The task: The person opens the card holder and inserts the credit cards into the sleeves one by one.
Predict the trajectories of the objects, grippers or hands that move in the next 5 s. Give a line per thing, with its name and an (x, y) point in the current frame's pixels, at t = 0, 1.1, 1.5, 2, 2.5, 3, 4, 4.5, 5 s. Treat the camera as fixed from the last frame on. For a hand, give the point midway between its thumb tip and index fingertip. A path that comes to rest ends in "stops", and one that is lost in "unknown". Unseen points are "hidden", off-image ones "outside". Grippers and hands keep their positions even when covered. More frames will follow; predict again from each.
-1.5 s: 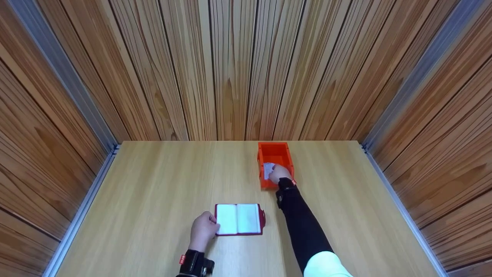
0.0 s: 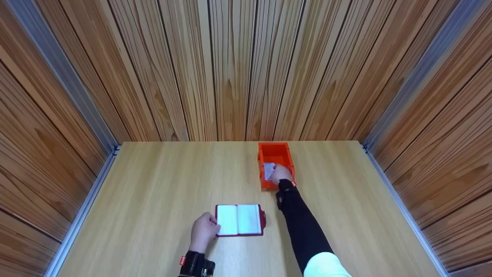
white credit card: (270, 171) (270, 171) (269, 171) (270, 170) (268, 169) (270, 163) (270, 167) (257, 191) (249, 208)
right hand: (277, 171) (278, 171) (278, 171) (278, 169) (275, 171) (279, 164) (280, 166) (268, 190) (259, 205)

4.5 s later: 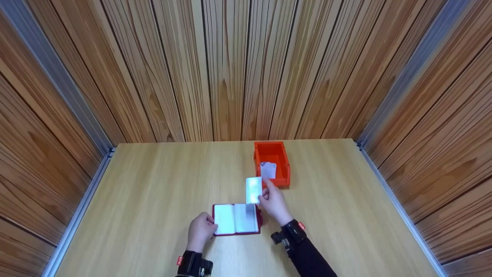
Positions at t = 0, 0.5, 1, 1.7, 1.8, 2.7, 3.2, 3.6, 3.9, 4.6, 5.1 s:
white credit card: (254, 190) (246, 207) (243, 213) (238, 216) (238, 216) (237, 216) (233, 217) (229, 218) (226, 218) stops
right hand: (264, 188) (256, 203) (253, 209) (248, 212) (247, 212) (247, 213) (242, 213) (240, 214) (237, 214) (240, 212) (252, 208)

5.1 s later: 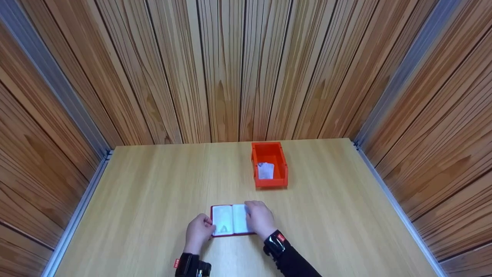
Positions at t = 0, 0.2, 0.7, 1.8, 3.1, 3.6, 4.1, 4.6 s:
left hand: (216, 227) (216, 227) (216, 227) (216, 227) (230, 223) (228, 226) stops
right hand: (250, 209) (251, 210) (250, 211) (238, 218) (237, 217) (237, 217) (239, 216) (241, 210)

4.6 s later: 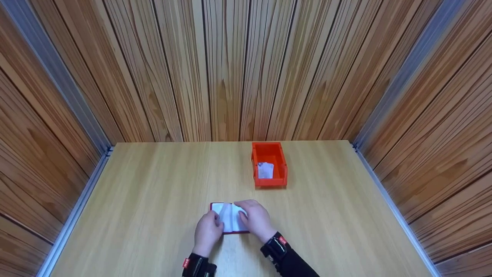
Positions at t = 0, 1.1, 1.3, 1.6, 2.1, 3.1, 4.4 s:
right hand: (240, 208) (256, 201) (263, 192) (271, 176) (272, 167) (270, 173) (269, 171)

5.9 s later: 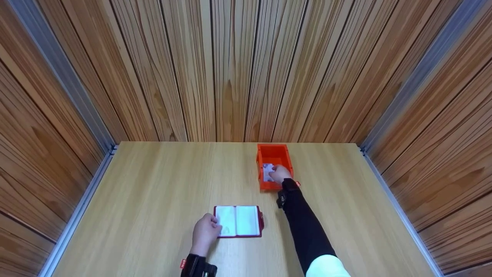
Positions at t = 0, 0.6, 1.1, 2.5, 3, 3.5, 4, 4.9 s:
white credit card: (269, 172) (269, 170) (267, 169) (266, 167) (268, 166) (271, 161) (274, 159) (252, 192)
right hand: (275, 171) (276, 169) (275, 168) (272, 174) (280, 171) (283, 165) (286, 165) (266, 198)

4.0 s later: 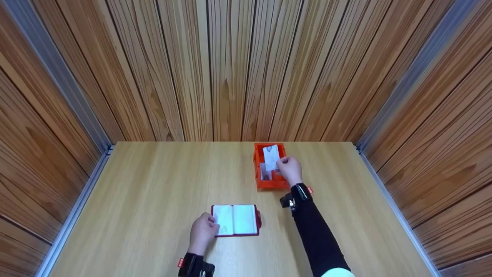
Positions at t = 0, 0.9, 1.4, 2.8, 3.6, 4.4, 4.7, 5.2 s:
white credit card: (271, 158) (250, 191) (243, 206) (238, 217) (236, 218) (230, 219) (228, 219) (225, 219)
right hand: (283, 164) (263, 196) (256, 212) (250, 222) (247, 223) (242, 222) stops

